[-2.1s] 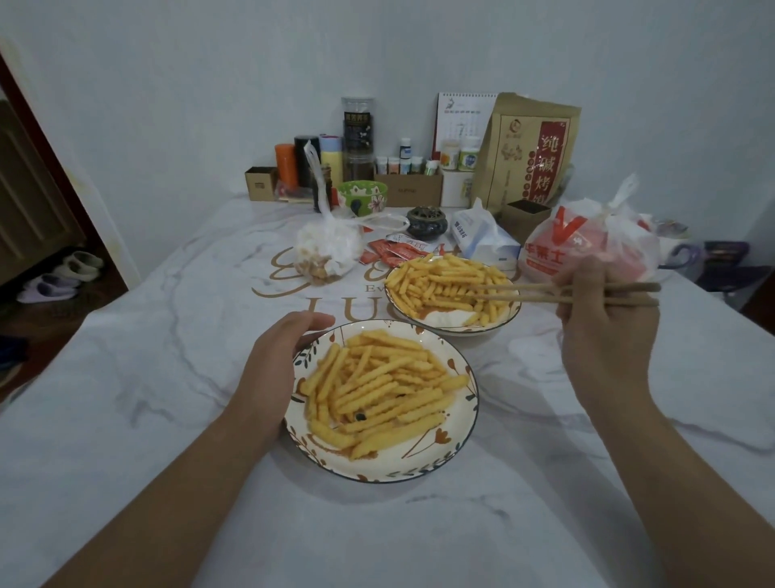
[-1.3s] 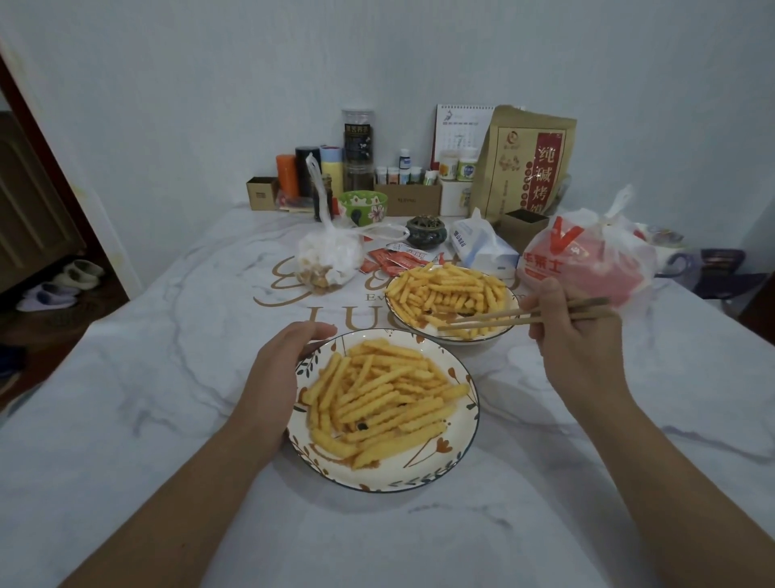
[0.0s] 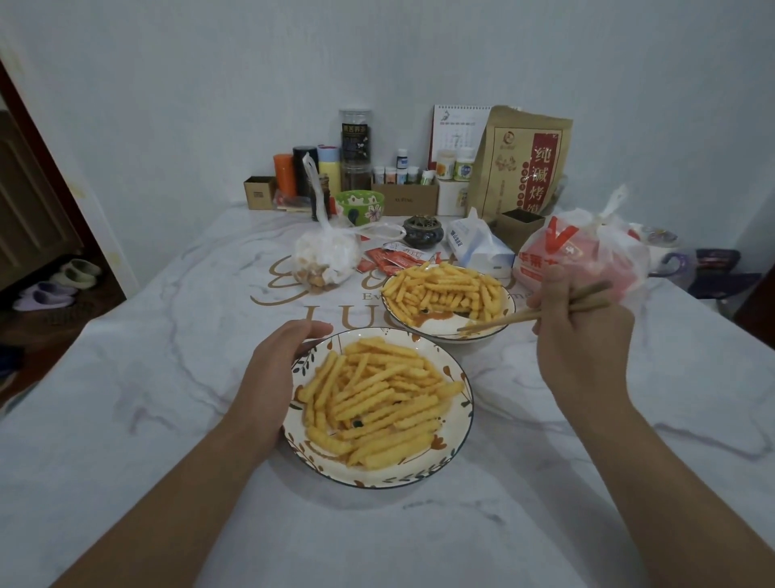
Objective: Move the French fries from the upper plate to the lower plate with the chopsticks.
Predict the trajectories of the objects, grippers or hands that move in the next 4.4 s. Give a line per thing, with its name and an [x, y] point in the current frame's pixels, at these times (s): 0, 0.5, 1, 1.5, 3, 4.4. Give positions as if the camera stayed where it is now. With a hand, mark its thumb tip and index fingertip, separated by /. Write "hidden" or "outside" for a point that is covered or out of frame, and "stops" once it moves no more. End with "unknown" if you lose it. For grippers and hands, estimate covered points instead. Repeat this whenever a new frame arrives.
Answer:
wooden chopsticks: [535, 313] [536, 307] [573, 293] [554, 302] [512, 253] [512, 246]
short French fry: hidden hidden hidden [482, 313] [383, 436] [383, 436]
right hand: [561, 261]/[529, 301] [587, 261]/[568, 294] [617, 253]/[577, 282] [582, 259]/[546, 305] [540, 201]/[508, 244] [543, 184]/[518, 226]

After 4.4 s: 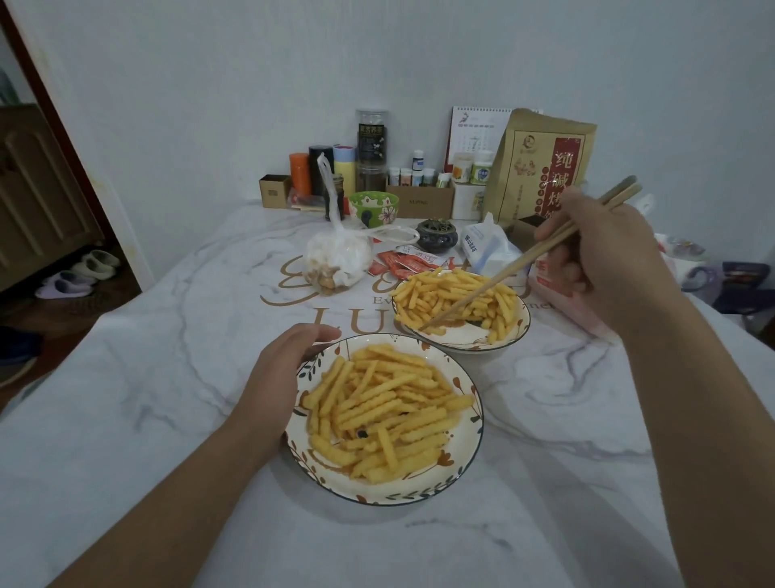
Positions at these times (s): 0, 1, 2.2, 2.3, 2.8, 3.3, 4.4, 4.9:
wooden chopsticks: [530, 256] [484, 274] [537, 230] [513, 239] [469, 274] [511, 254] [505, 241] [476, 269]
long crinkle-cut French fry: hidden hidden hidden hidden hidden [420, 282] [333, 460] [333, 460]
left hand: [316, 331]/[340, 336] [317, 331]/[343, 336] [316, 332]/[342, 337] [315, 331]/[342, 336] [316, 332]/[343, 336] [317, 331]/[344, 334] [303, 319]/[335, 332] [307, 325]/[336, 332]
right hand: [567, 193]/[538, 236] [512, 223]/[487, 264] [570, 180]/[539, 216] [536, 198]/[508, 231] [494, 233]/[468, 269] [540, 229]/[515, 246] [532, 200]/[509, 229] [488, 227]/[469, 262]

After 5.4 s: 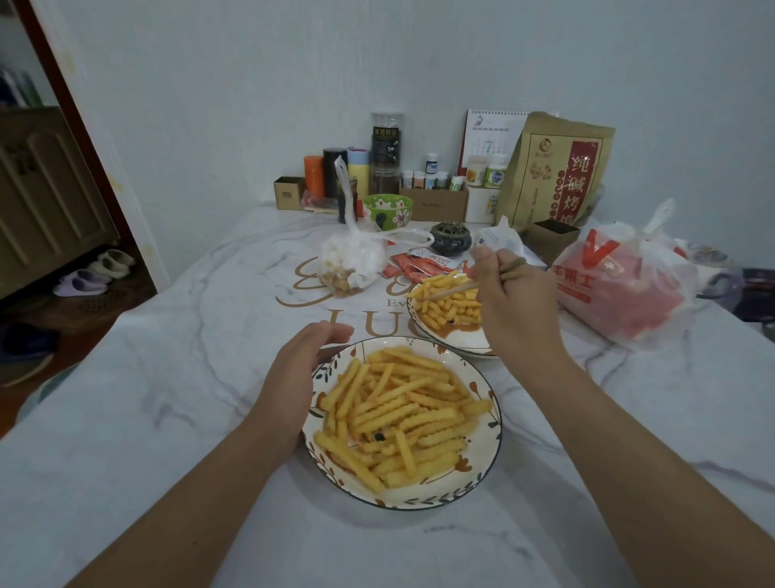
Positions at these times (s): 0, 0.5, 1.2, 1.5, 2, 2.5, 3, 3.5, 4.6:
wooden chopsticks: [478, 284] [480, 298] [498, 265] [481, 283] [518, 255] [460, 314] [571, 229] [494, 274] [460, 289]
crinkle-cut French fry: hidden [374, 407] [352, 445] stops
curved French fry: hidden hidden hidden hidden [413, 279] [356, 424] [356, 434] stops
golden French fry: hidden hidden hidden hidden hidden hidden hidden [430, 291] [368, 373]
left hand: [329, 329]/[356, 335] [318, 322]/[354, 336] [328, 325]/[358, 333] [331, 330]/[358, 334] [322, 323]/[354, 334] [315, 320]/[348, 335] stops
right hand: [485, 243]/[475, 286] [501, 211]/[498, 264] [523, 226]/[499, 259] [503, 246]/[480, 279] [551, 232]/[527, 247] [468, 242]/[469, 290] [593, 185]/[565, 214] [509, 240]/[492, 268] [505, 207]/[465, 269]

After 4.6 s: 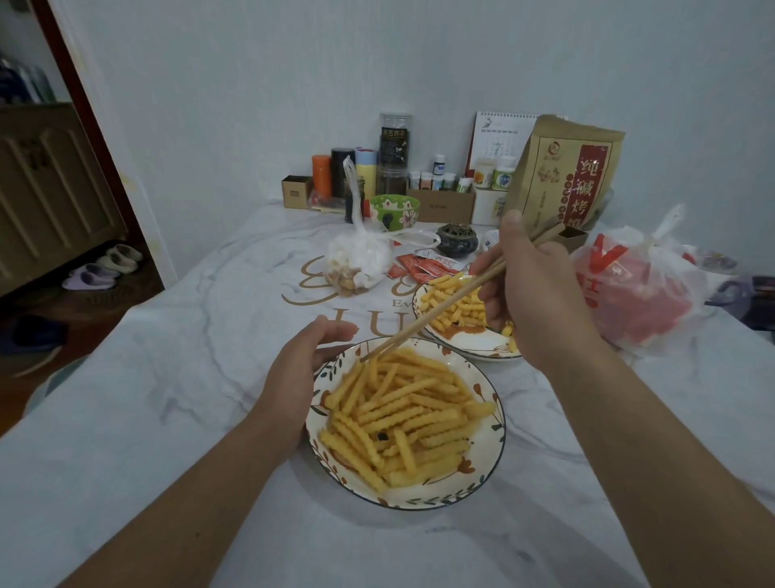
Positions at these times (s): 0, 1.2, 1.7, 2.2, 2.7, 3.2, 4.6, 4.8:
wooden chopsticks: [466, 291] [514, 271] [501, 277] [484, 286] [538, 236] [491, 277] [543, 235] [534, 232]
golden French fry: hidden hidden [443, 286] [373, 376] [370, 385] stops
right hand: [513, 210]/[471, 271] [546, 230]/[522, 268] [519, 242]/[496, 272] [532, 194]/[499, 260] [571, 184]/[530, 222] [500, 246]/[481, 267] [591, 176]/[548, 220] [576, 179]/[539, 220]

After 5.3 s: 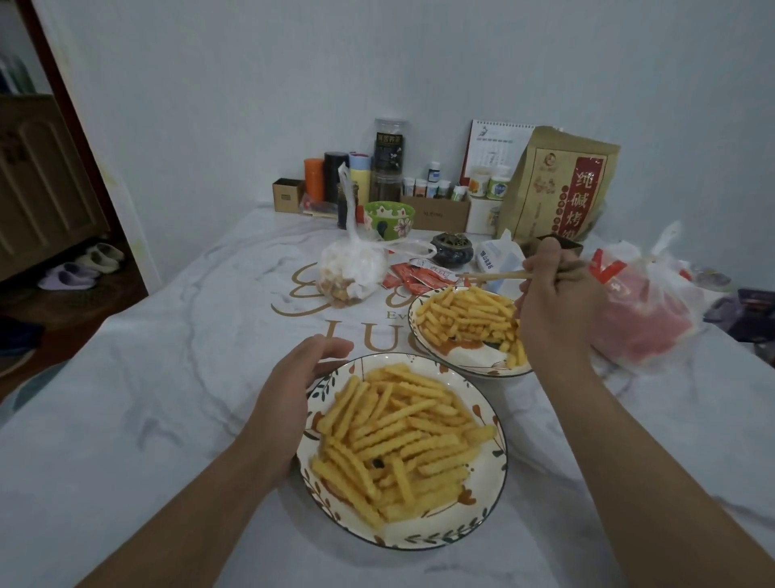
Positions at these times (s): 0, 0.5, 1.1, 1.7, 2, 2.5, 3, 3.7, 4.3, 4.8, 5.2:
wooden chopsticks: [523, 275] [510, 289] [525, 279] [520, 269] [514, 270] [501, 285] [489, 288] [542, 264] [489, 291] [512, 275] [506, 280]
small French fry: hidden [456, 295] [422, 368] hidden hidden hidden hidden hidden hidden hidden hidden
golden French fry: hidden hidden hidden hidden hidden hidden [424, 311] [421, 336] [397, 399] stops
right hand: [554, 232]/[527, 272] [532, 250]/[501, 281] [554, 210]/[541, 258] [554, 198]/[524, 251] [539, 225]/[513, 259] [541, 240]/[508, 275] [522, 246]/[493, 281] [592, 199]/[563, 246] [521, 214]/[509, 266] [534, 224]/[510, 264] [524, 229]/[504, 271]

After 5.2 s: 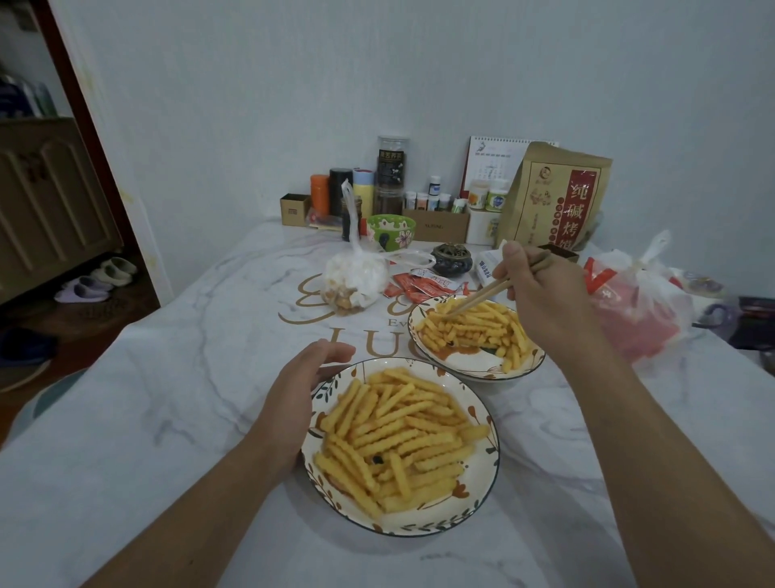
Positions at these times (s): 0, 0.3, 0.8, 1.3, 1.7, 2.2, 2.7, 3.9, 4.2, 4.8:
wooden chopsticks: [496, 287] [499, 283] [536, 265] [586, 344] [557, 345] [588, 337] [559, 354] [580, 347] [485, 361] [519, 272]
small French fry: [446, 316] [397, 343] [402, 371] [402, 371] [402, 371] [402, 371] [402, 371] hidden hidden hidden
golden French fry: hidden hidden hidden hidden [509, 367] [471, 352] [429, 380] [426, 383] hidden hidden
golden French fry: hidden hidden hidden hidden hidden hidden hidden hidden [364, 374] [349, 378]
right hand: [511, 239]/[494, 279] [547, 206]/[512, 259] [584, 212]/[547, 251] [634, 288]/[593, 348] [573, 293]/[562, 353] [645, 299]/[609, 327] [606, 309]/[587, 341] [652, 306]/[630, 344] [547, 319]/[521, 353] [564, 214]/[527, 255]

